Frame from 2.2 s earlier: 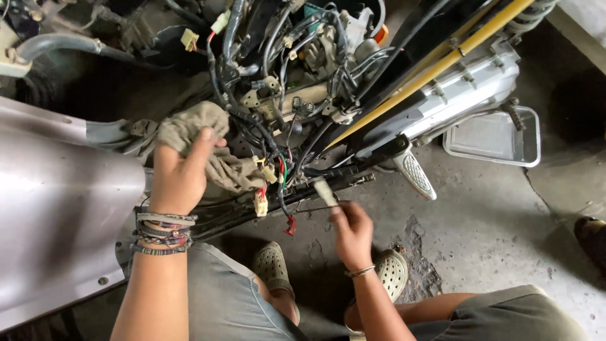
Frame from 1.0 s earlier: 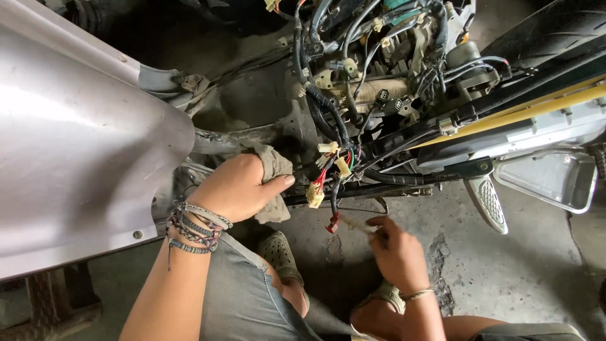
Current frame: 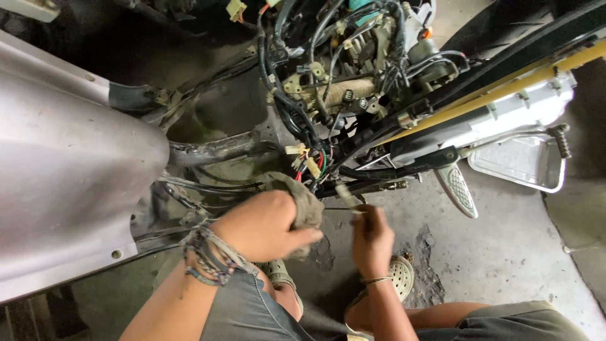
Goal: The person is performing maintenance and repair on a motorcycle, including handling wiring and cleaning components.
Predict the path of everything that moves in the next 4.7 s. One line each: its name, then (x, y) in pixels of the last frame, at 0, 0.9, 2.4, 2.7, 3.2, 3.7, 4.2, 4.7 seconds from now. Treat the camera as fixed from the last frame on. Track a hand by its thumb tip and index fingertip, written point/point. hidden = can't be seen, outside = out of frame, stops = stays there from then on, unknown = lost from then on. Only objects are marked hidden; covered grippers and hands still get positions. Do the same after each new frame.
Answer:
dirty grey-beige rag: (301, 204) (452, 189) (348, 183) (340, 181) (347, 183) (354, 194) stops
white toothbrush: (350, 202) hidden (349, 217) (355, 210) (360, 213) (382, 201) (398, 211) (393, 203)
left hand: (327, 225)/(291, 242) (459, 234)/(453, 220) (354, 221)/(343, 206) (344, 220)/(312, 216) (341, 204)/(320, 206) (345, 219)/(327, 223) (348, 218)/(329, 227) (351, 221)/(334, 227)
right hand: (360, 217)/(356, 208) (405, 229)/(410, 219) (353, 235)/(352, 225) (365, 227)/(365, 218) (371, 231)/(370, 223) (390, 212)/(392, 209) (396, 223)/(396, 222) (395, 217)/(395, 215)

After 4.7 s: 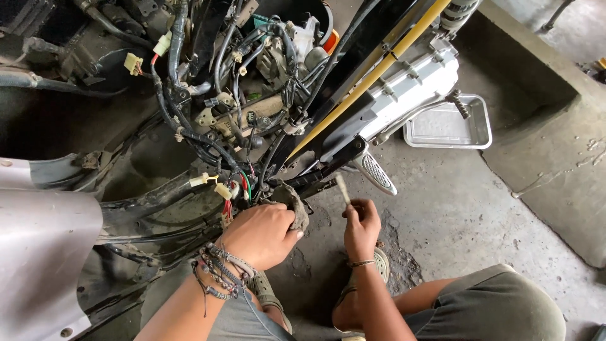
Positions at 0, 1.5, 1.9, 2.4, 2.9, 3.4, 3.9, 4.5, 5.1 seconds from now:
dirty grey-beige rag: (292, 205) (317, 199) (310, 202) (310, 204) (313, 204) (317, 204) (319, 216) (317, 211) (317, 219)
white toothbrush: (345, 192) (346, 182) (335, 191) (347, 178) (342, 187) (349, 185) (347, 187) stops
left hand: (294, 227)/(283, 237) (316, 228)/(303, 220) (309, 231)/(299, 221) (315, 236)/(302, 228) (314, 240)/(305, 223) (315, 237)/(310, 216) (313, 243)/(309, 223) (310, 237)/(305, 218) (307, 239)/(303, 222)
right hand: (350, 205)/(349, 203) (360, 197)/(361, 186) (346, 199)/(344, 193) (366, 194)/(367, 183) (353, 198)/(352, 191) (359, 195)/(361, 185) (357, 207)/(355, 198) (359, 203)/(358, 189) (360, 204)/(367, 185)

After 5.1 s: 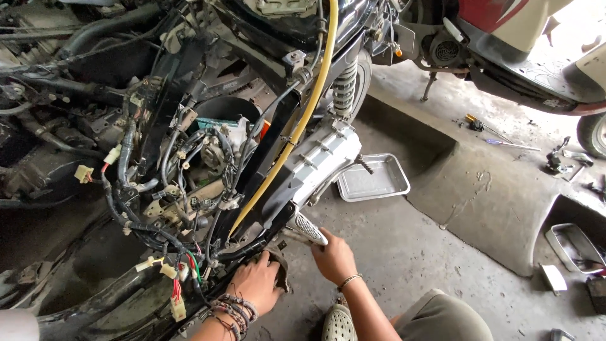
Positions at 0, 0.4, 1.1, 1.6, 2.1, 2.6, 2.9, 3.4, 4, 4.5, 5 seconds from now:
dirty grey-beige rag: (281, 269) (280, 271) (283, 268) (282, 266) (282, 266) (282, 263) (281, 261) (283, 260) (280, 256) (284, 256) (285, 251)
white toothbrush: (301, 239) (291, 250) (300, 238) (294, 246) (300, 235) (295, 240) (293, 242) (298, 233) (296, 234) (305, 228) (305, 226)
left hand: (275, 290)/(269, 274) (275, 291)/(270, 275) (279, 289)/(272, 270) (279, 289)/(273, 269) (280, 287)/(272, 267) (277, 286)/(271, 269) (280, 283)/(272, 268) (279, 281)/(273, 267) (282, 280)/(274, 265) stops
right hand: (316, 248)/(320, 230) (308, 256)/(306, 253) (318, 247)/(316, 234) (310, 254)/(308, 250) (317, 244)/(316, 231) (312, 250)/(309, 245) (308, 249)/(308, 245) (314, 243)/(314, 240) (310, 243)/(312, 244) (320, 236)/(322, 225) (325, 235)/(324, 227)

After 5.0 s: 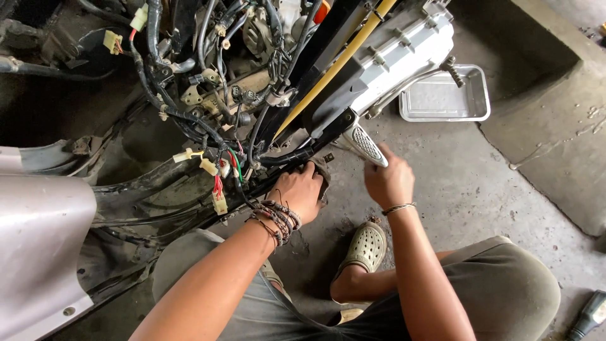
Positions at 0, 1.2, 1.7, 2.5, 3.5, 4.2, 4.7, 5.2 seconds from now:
dirty grey-beige rag: (322, 174) (322, 175) (322, 174) (318, 167) (319, 170) (318, 171) (473, 178) (508, 172)
white toothbrush: (348, 150) (348, 148) (347, 146) (341, 161) (349, 157) (345, 159) (408, 177) (479, 197)
left hand: (318, 201)/(312, 184) (320, 201)/(313, 184) (319, 200)/(311, 183) (317, 201)/(310, 183) (317, 200)/(310, 183) (316, 201)/(310, 180) (468, 222)/(470, 181) (514, 202)/(505, 160)
right hand: (370, 164)/(371, 155) (373, 160)/(377, 151) (370, 160)/(371, 154) (351, 169)/(347, 166) (358, 164)/(355, 161) (358, 168)/(353, 162) (450, 182)/(445, 179) (483, 214)/(481, 210)

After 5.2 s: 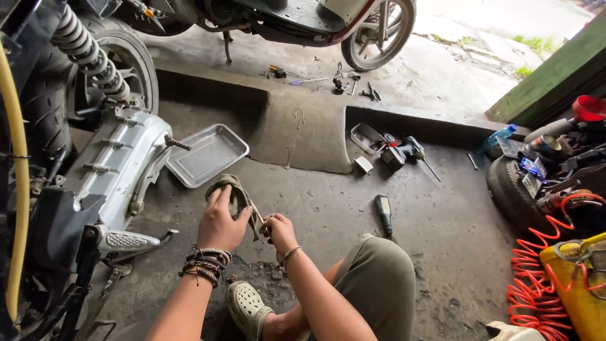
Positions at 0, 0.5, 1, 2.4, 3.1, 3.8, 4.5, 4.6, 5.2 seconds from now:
dirty grey-beige rag: (233, 193) (245, 214) (231, 222) outside outside outside outside outside hidden
white toothbrush: (256, 213) (268, 207) (266, 193) outside outside outside outside outside outside
left hand: (250, 208)/(228, 187) (251, 210)/(238, 203) (216, 194)/(201, 179) outside outside outside outside unknown
right hand: (267, 221)/(265, 220) (254, 215)/(262, 224) (256, 202)/(261, 213) outside outside outside outside outside outside

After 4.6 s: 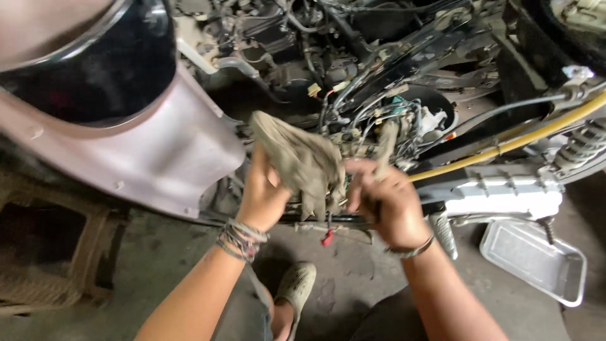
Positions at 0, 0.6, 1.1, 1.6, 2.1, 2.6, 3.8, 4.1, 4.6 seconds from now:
dirty grey-beige rag: (301, 163) (231, 159) (328, 193) (319, 190) (319, 191) (317, 194) (301, 165) (238, 158) (268, 189)
white toothbrush: (384, 153) (412, 121) (415, 119) (382, 176) (375, 183) (369, 189) (346, 197) (311, 175) (296, 163)
left hand: (306, 170)/(275, 121) (249, 162)/(256, 169) (291, 144)/(293, 152) (293, 188)/(295, 190) (294, 203)/(296, 201) (301, 208)/(303, 203) (291, 219)/(293, 207) (283, 218)/(284, 204) (285, 229)/(286, 211)
right hand: (368, 176)/(348, 163) (399, 134)/(386, 134) (411, 133)/(396, 135) (394, 178)/(395, 193) (408, 193)/(408, 188) (385, 196)/(380, 189) (362, 198)/(356, 199) (331, 180)/(324, 176) (313, 172)/(306, 164)

